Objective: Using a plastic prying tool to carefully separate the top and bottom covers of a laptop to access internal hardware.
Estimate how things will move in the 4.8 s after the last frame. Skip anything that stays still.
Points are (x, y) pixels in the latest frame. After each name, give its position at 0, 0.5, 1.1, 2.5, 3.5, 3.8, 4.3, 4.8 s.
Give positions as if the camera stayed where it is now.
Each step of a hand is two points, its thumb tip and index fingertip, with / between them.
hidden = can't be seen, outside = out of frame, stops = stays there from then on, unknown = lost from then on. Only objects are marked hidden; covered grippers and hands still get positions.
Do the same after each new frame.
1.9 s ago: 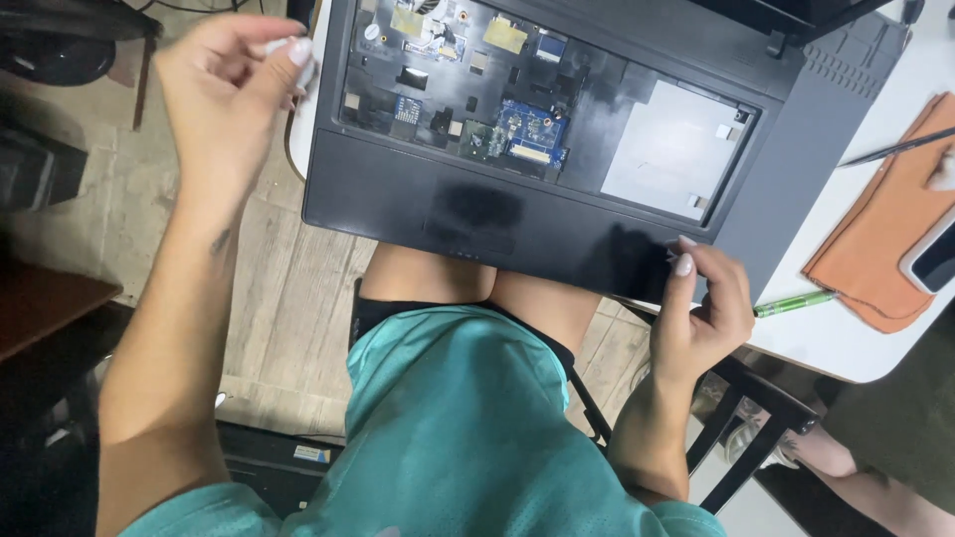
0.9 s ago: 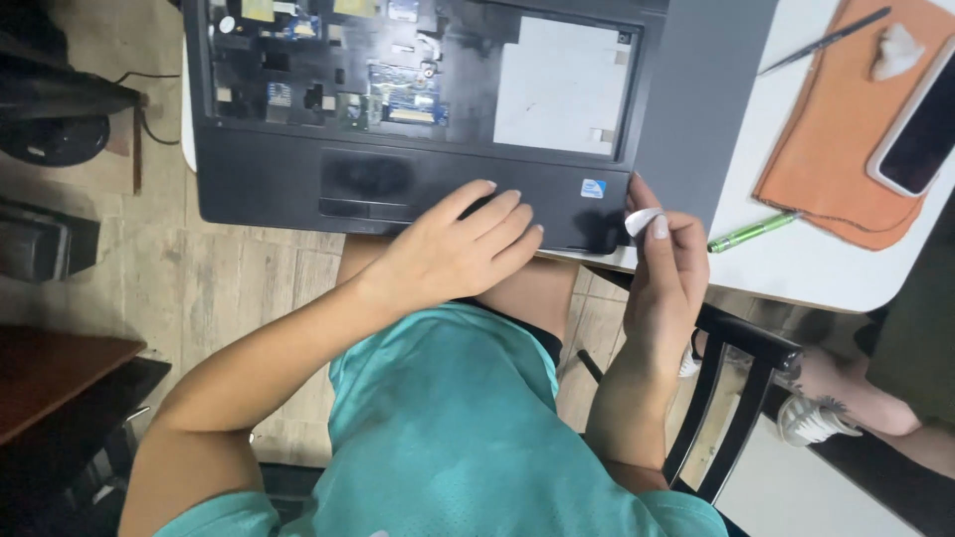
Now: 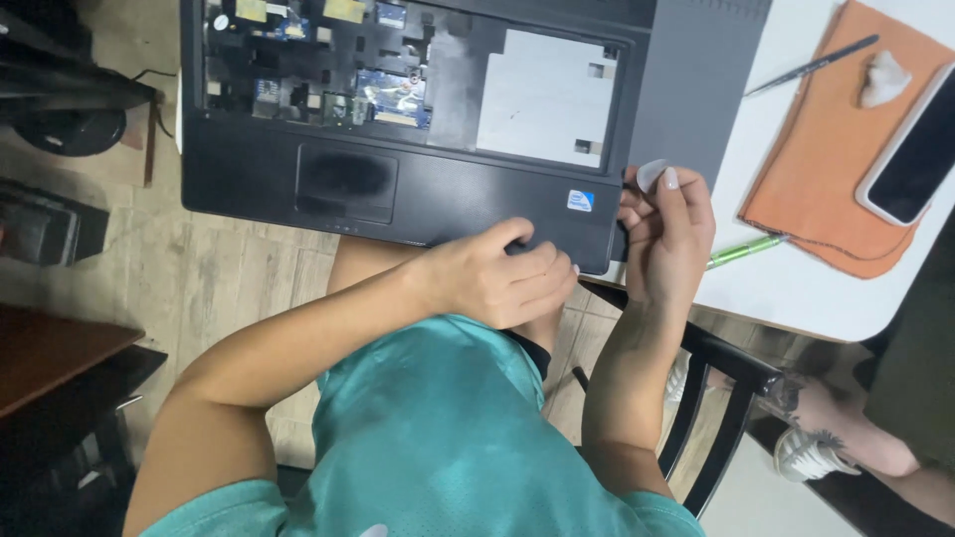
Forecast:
translucent white plastic prying pick: (652, 176) (661, 174) (680, 139) (658, 32) (659, 33) (663, 44) stops
black laptop without keyboard: (410, 90) (416, 88) (405, 68) (416, 58) (432, 56) (443, 58) (469, 55) (482, 53)
left hand: (563, 290)/(571, 276) (534, 266)/(537, 254) (581, 281)/(576, 277) (550, 279)/(588, 196) (561, 275)/(573, 212) (559, 277)/(572, 217) (570, 275)/(576, 217) (575, 282)/(581, 220)
right hand: (673, 182)/(660, 185) (680, 179)/(666, 183) (700, 136)/(690, 146) (669, 0)/(668, 36) (672, 15)/(668, 34) (670, 19)/(677, 64) (673, 14)/(669, 56) (674, 18)/(658, 68)

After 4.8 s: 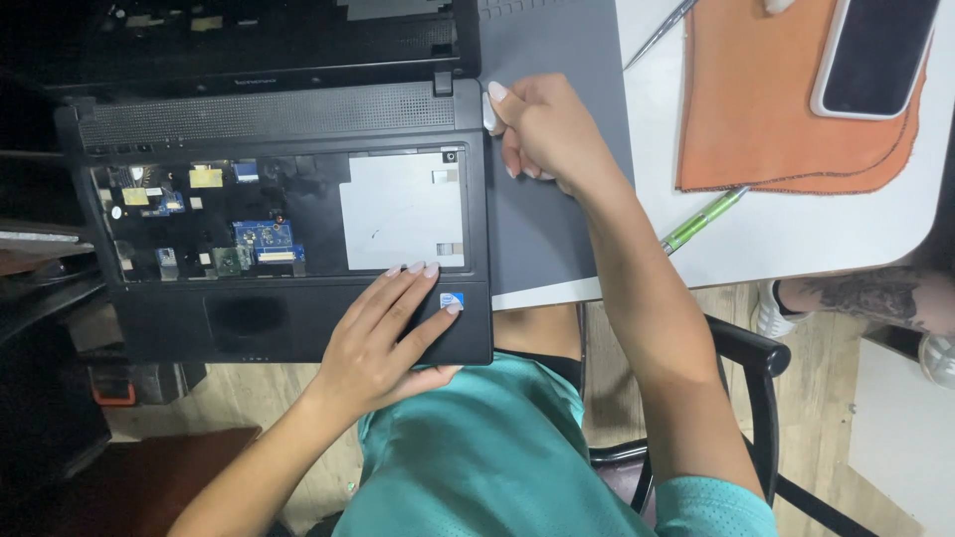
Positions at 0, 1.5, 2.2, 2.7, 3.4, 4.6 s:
black laptop without keyboard: (281, 198) (271, 206) (254, 214) (260, 208) (218, 223) (243, 266)
left hand: (467, 371)/(454, 308) (458, 361)/(460, 318) (447, 379)/(451, 356) (452, 350)/(458, 316) (196, 316)/(113, 304) (244, 459)/(226, 414)
right hand: (494, 86)/(499, 135) (495, 96)/(489, 134) (494, 99)/(482, 139) (497, 82)/(493, 118) (506, 83)/(502, 113) outside/(526, 7)

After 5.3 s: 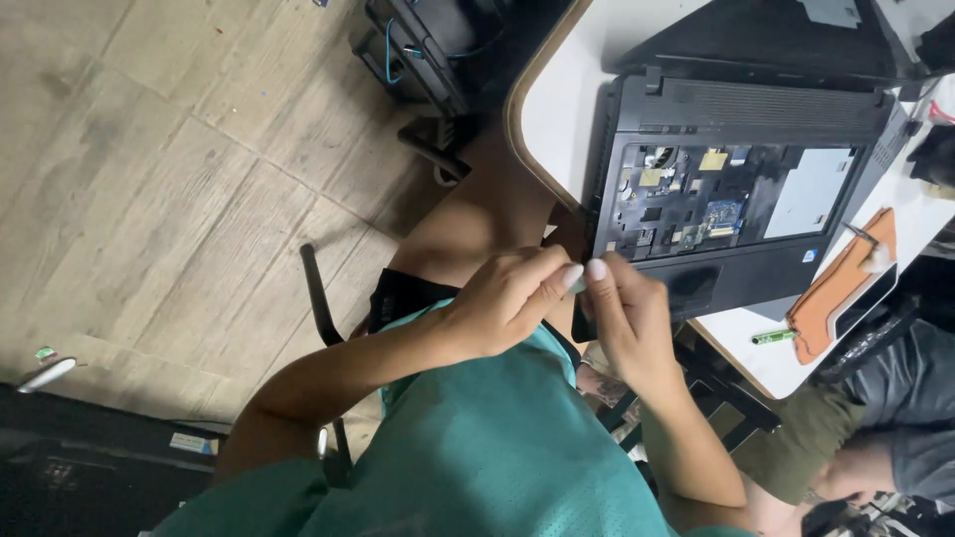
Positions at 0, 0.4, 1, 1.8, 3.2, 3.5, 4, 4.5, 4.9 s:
translucent white plastic prying pick: (579, 280) (582, 171) (586, 181) (576, 233) (566, 299) (579, 253) hidden hidden hidden
black laptop without keyboard: (739, 182) (733, 180) (727, 177) (724, 180) (714, 192) (709, 192) (717, 183) stops
left hand: (573, 272)/(565, 291) (577, 168)/(560, 192) (588, 179)/(572, 208) (568, 224)/(553, 252) (558, 288)/(541, 308) (573, 249)/(557, 272) (588, 183)/(568, 214) (602, 162)/(575, 188) (609, 165)/(581, 190)
right hand: (593, 262)/(581, 307) (581, 236)/(619, 246) (588, 240)/(619, 248) (569, 340)/(573, 320) (568, 350)/(591, 323) (566, 353)/(586, 336) (566, 338)/(584, 338) (568, 342)/(590, 339) (565, 336)/(582, 335)

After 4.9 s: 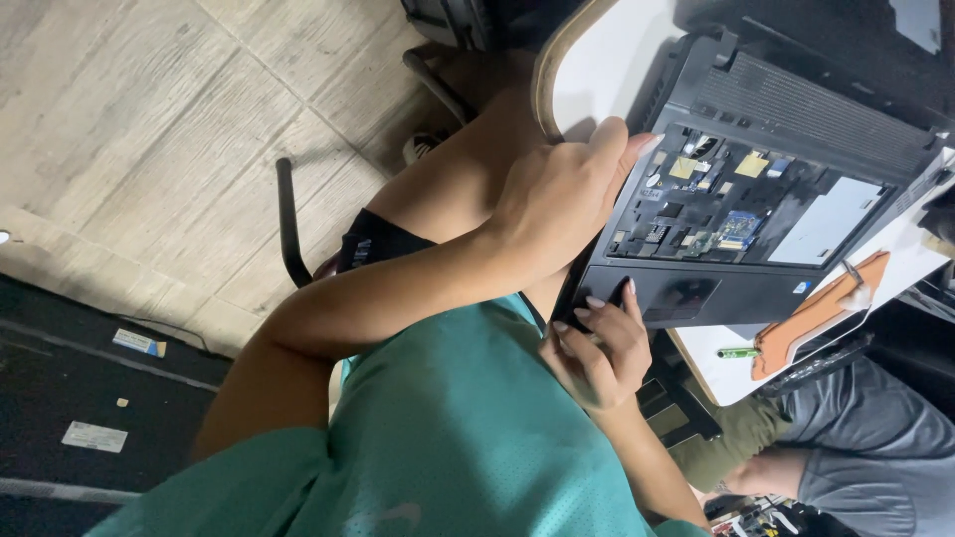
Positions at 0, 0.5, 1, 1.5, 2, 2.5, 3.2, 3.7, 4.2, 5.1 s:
translucent white plastic prying pick: hidden hidden (625, 157) (599, 172) (600, 184) (608, 180) (610, 176) (615, 165) (614, 173) (614, 173)
black laptop without keyboard: (761, 194) (765, 196) (764, 201) (743, 194) stops
left hand: (647, 153)/(606, 174) (662, 129)/(623, 161) (583, 146)/(572, 174) (592, 176)/(575, 187) (588, 183)/(586, 190) (593, 179)/(598, 181) (600, 169)/(594, 174) (608, 163)/(600, 168) (610, 177)/(598, 175) (616, 177)/(594, 183)
right hand: (548, 325)/(567, 328) (547, 318)/(563, 314) (548, 321)/(563, 319) (549, 322)/(562, 326) (553, 319)/(557, 332) (549, 325)/(555, 338) (579, 288)/(613, 275) (593, 209)/(627, 230) (595, 212)/(625, 232) (589, 229)/(618, 254)

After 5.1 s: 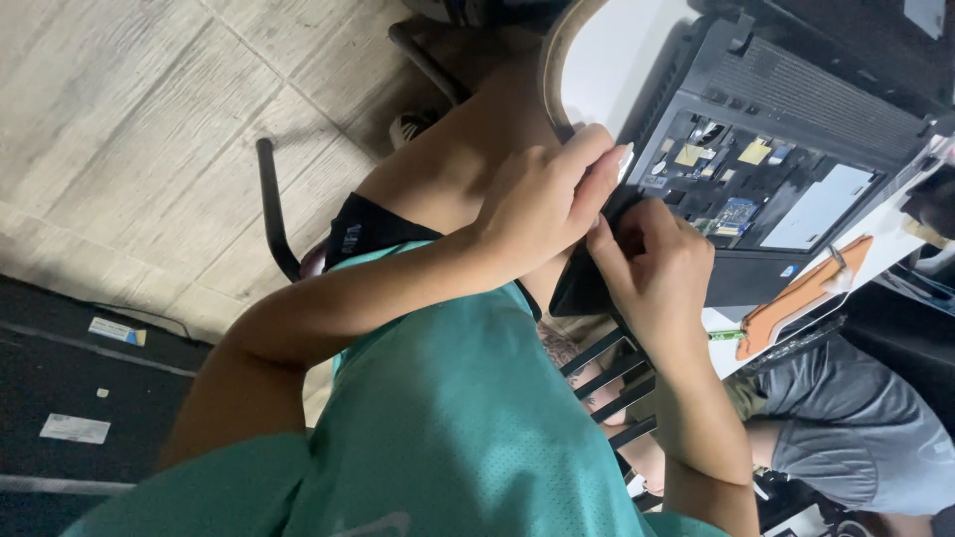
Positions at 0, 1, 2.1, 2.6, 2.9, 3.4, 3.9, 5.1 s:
translucent white plastic prying pick: (624, 161) (624, 159) (618, 166) (621, 170) (624, 174) (543, 251) (558, 298) (569, 288)
black laptop without keyboard: (757, 179) (751, 173) (765, 182) (778, 185) (785, 195) (776, 209) (760, 241) (770, 243)
left hand: (626, 166)/(602, 171) (621, 159)/(606, 163) (614, 167)/(609, 173) (620, 167)/(605, 180) (620, 165)/(607, 184) (541, 249)/(533, 264) (555, 295)/(539, 300) (577, 275)/(548, 287)
right hand: (593, 218)/(621, 243) (595, 219)/(617, 240) (595, 220)/(618, 238) (596, 222)/(620, 239) (604, 225)/(619, 237) (567, 308)/(623, 256) (564, 321)/(613, 274) (566, 304)/(632, 269)

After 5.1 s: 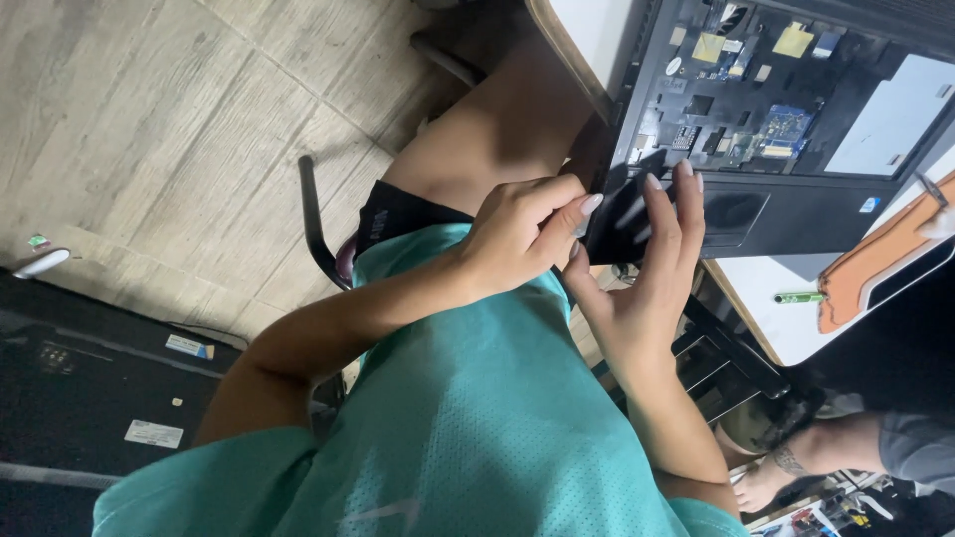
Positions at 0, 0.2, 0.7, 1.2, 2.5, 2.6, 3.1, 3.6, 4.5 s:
translucent white plastic prying pick: (583, 218) (577, 206) (595, 165) (599, 151) (601, 123) (602, 123) (614, 96) (600, 122) (586, 124)
black laptop without keyboard: (803, 91) (798, 89) (794, 79) (801, 74) (790, 55) (790, 53) (784, 52) (795, 57) (783, 54)
left hand: (589, 200)/(561, 221) (572, 187)/(554, 205) (588, 152)/(569, 180) (598, 132)/(576, 170) (597, 105)/(574, 144) (597, 107)/(577, 144) (604, 86)/(588, 121) (600, 107)/(580, 141) (580, 118)/(557, 144)
right hand: (584, 240)/(651, 182) (584, 239)/(636, 187) (583, 236)/(621, 208) (585, 237)/(621, 206) (597, 184)/(651, 143) (596, 183)/(653, 142) (593, 177)/(651, 138) (600, 181)/(670, 110) (601, 181)/(656, 109)

